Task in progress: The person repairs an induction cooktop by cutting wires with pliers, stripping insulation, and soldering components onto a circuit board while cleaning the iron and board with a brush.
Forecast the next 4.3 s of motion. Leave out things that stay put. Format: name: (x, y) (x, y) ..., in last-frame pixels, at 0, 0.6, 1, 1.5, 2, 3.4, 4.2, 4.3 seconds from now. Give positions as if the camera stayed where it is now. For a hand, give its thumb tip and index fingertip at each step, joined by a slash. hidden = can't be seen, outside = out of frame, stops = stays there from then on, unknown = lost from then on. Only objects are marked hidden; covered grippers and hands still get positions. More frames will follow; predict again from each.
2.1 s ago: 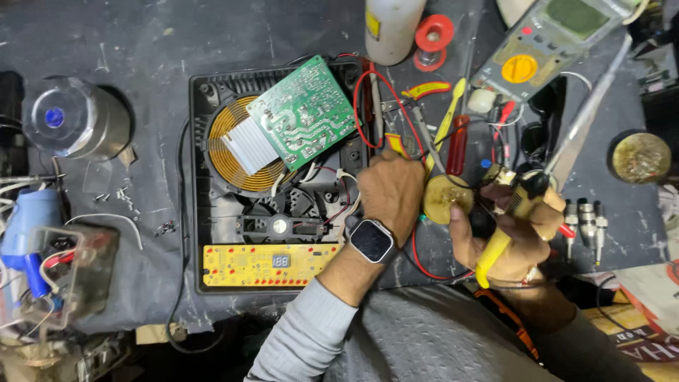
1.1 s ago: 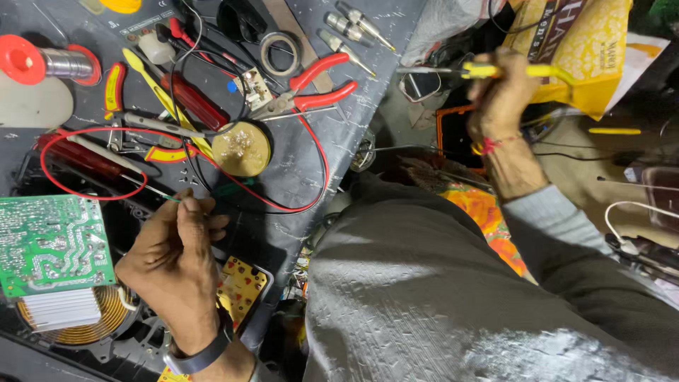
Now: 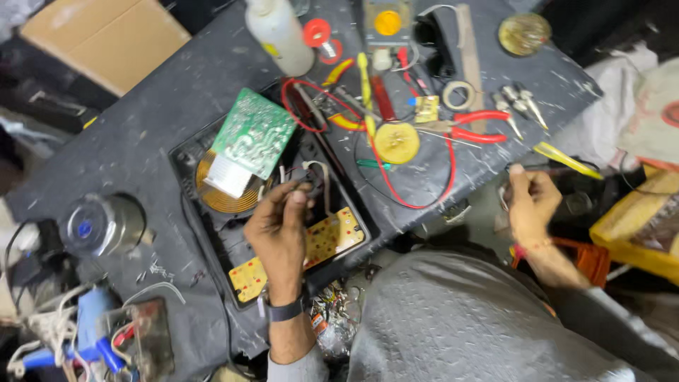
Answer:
short green wire: (309, 189) (315, 195) (313, 191) (291, 198) (282, 201) (316, 192) (276, 215) (280, 212)
red and yellow wire stripper: (334, 98) (341, 104) (380, 70) (494, 191) (401, 213) (372, 213) hidden hidden
left hand: (298, 191)/(296, 181) (320, 211)/(317, 190) (317, 201)/(318, 191) (290, 210)/(295, 200) (283, 209)/(281, 201) (309, 206)/(313, 201) (269, 225)/(277, 223) (275, 220)/(282, 213)
right hand: (519, 158)/(516, 173) (355, 141)/(352, 118) (392, 71)/(397, 62) (468, 117)/(463, 126) (388, 247)/(366, 198) (376, 240)/(379, 219) unknown

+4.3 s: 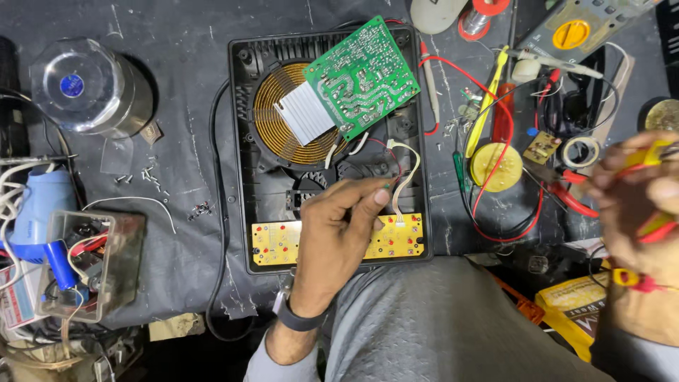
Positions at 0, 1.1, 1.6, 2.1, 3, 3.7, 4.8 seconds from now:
short green wire: (390, 185) (418, 174) (414, 166) (379, 173) (424, 172) (420, 182) (451, 179)
red and yellow wire stripper: hidden (449, 208) (444, 206) (461, 156) (489, 72) stops
left hand: (384, 193)/(388, 185) (407, 193)/(403, 181) (401, 183)/(398, 177) (365, 182)/(367, 182) (411, 187)/(413, 176) (429, 203)/(406, 159) (437, 187)/(435, 178)

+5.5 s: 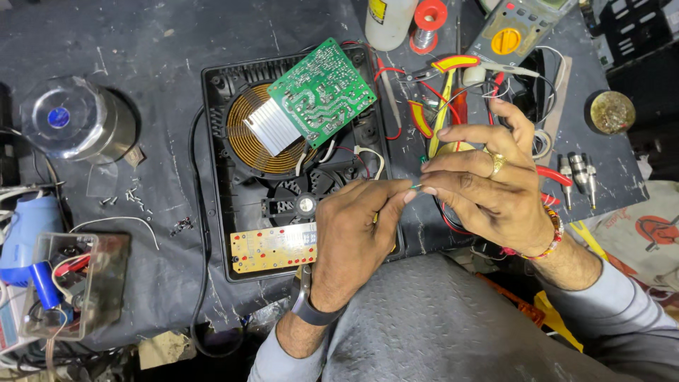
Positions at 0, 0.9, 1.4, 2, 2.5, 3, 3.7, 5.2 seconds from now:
short green wire: (416, 188) (407, 188) (395, 189) (404, 195) (395, 200) (403, 194) (403, 192) (422, 186)
left hand: (411, 194)/(406, 182) (400, 196)/(396, 180) (398, 199)/(391, 177) (391, 191)/(393, 185) (387, 186)/(387, 198) (390, 200)/(392, 192) (394, 196)/(396, 192) (413, 195)/(407, 187)
right hand: (426, 191)/(426, 182) (414, 190)/(420, 188) (416, 187)/(424, 185) (418, 184)/(428, 185) (415, 196)/(418, 173) (413, 188)/(416, 186) (410, 186)/(416, 183) (545, 156)/(566, 140)

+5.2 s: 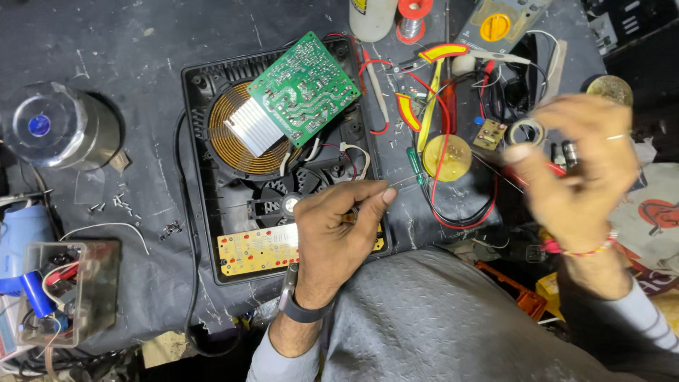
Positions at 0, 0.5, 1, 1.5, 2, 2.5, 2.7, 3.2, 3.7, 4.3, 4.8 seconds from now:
short green wire: (397, 185) (387, 192) (381, 198) (388, 199) (396, 194) (436, 201) (427, 181) (440, 165) (470, 155) (460, 155) hidden
round yellow flux tin: (447, 157) (447, 157) (447, 157) (447, 157) (447, 157) (447, 157) (447, 157) (465, 157) (506, 151) (493, 156) (490, 159)
left hand: (387, 194)/(382, 186) (380, 203)/(374, 195) (382, 209)/(376, 198) (374, 201)/(379, 207) (373, 205)/(381, 198) (417, 205)/(418, 198) (416, 190)/(415, 182) (434, 173)/(427, 170) (470, 163)/(463, 164) (456, 161)/(455, 159) (458, 159)/(452, 161)
right hand: (525, 147)/(546, 129) (412, 188)/(423, 169) (424, 186)/(419, 188) (408, 194)/(417, 193) (410, 196)/(420, 187) (461, 196)/(466, 198) (477, 172)/(479, 168) (461, 179)/(481, 117) (479, 177)/(520, 114) (472, 187)/(503, 121) (470, 190)/(500, 123)

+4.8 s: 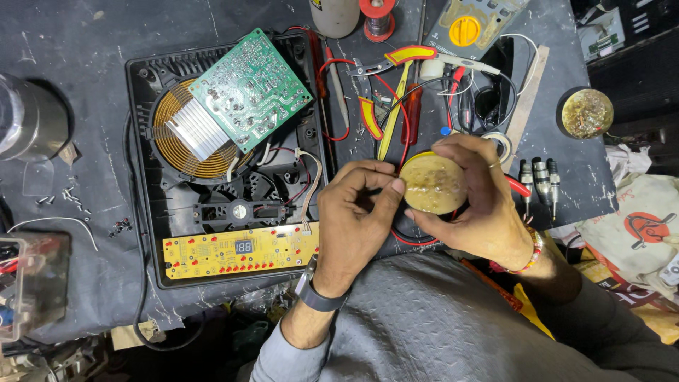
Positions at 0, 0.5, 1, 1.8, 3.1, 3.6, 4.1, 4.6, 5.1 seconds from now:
yellow soldering iron: hidden hidden hidden hidden hidden hidden (648, 97) outside (402, 35)
short green wire: hidden hidden hidden (346, 187) hidden hidden (194, 154) (198, 190) (167, 174)
round yellow flux tin: (433, 184) (427, 183) (428, 186) (438, 168) (405, 183) stops
red solder wire spool: (378, 15) (378, 15) (378, 15) (378, 15) (378, 15) (378, 15) (378, 15) (378, 15) outside
left hand: (396, 183)/(393, 183) (397, 176)/(390, 182) (397, 179)/(388, 185) (334, 205)/(327, 203) (180, 160)/(170, 165) (190, 161)/(178, 165) (195, 165)/(184, 165) (198, 201)/(184, 200) (164, 191)/(166, 192)
right hand: (413, 213)/(442, 148) (410, 214)/(433, 156) (412, 213)/(415, 173) (414, 200)/(431, 156) (529, 231)/(526, 237) (540, 234)/(530, 231) (590, 169)/(589, 154) (333, 20)/outside (366, 41)/outside

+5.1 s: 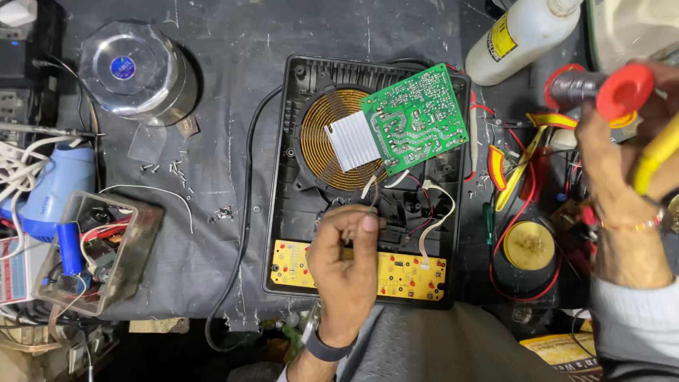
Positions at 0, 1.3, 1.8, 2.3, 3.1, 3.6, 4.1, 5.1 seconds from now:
yellow soldering iron: (660, 149) (509, 219) (500, 212) (497, 208) (489, 207) (490, 207) (494, 203) (535, 207)
red solder wire spool: (596, 89) (378, 207) (386, 210) (389, 210) (381, 208) (160, 211) (154, 206) (138, 193)
left hand: (368, 217)/(366, 218) (358, 167)/(347, 177) (361, 166)/(349, 174) (361, 164)/(353, 170) (355, 166)/(346, 173) (99, 198)/(107, 206) (144, 141)/(138, 158) (372, 195)/(364, 204)
right hand: (573, 128)/(633, 98) (516, 225)/(506, 213) (506, 218)/(499, 209) (502, 215)/(501, 208) (491, 210)/(491, 207) (498, 217)/(487, 210) (507, 214)/(501, 208) (554, 222)/(546, 217)

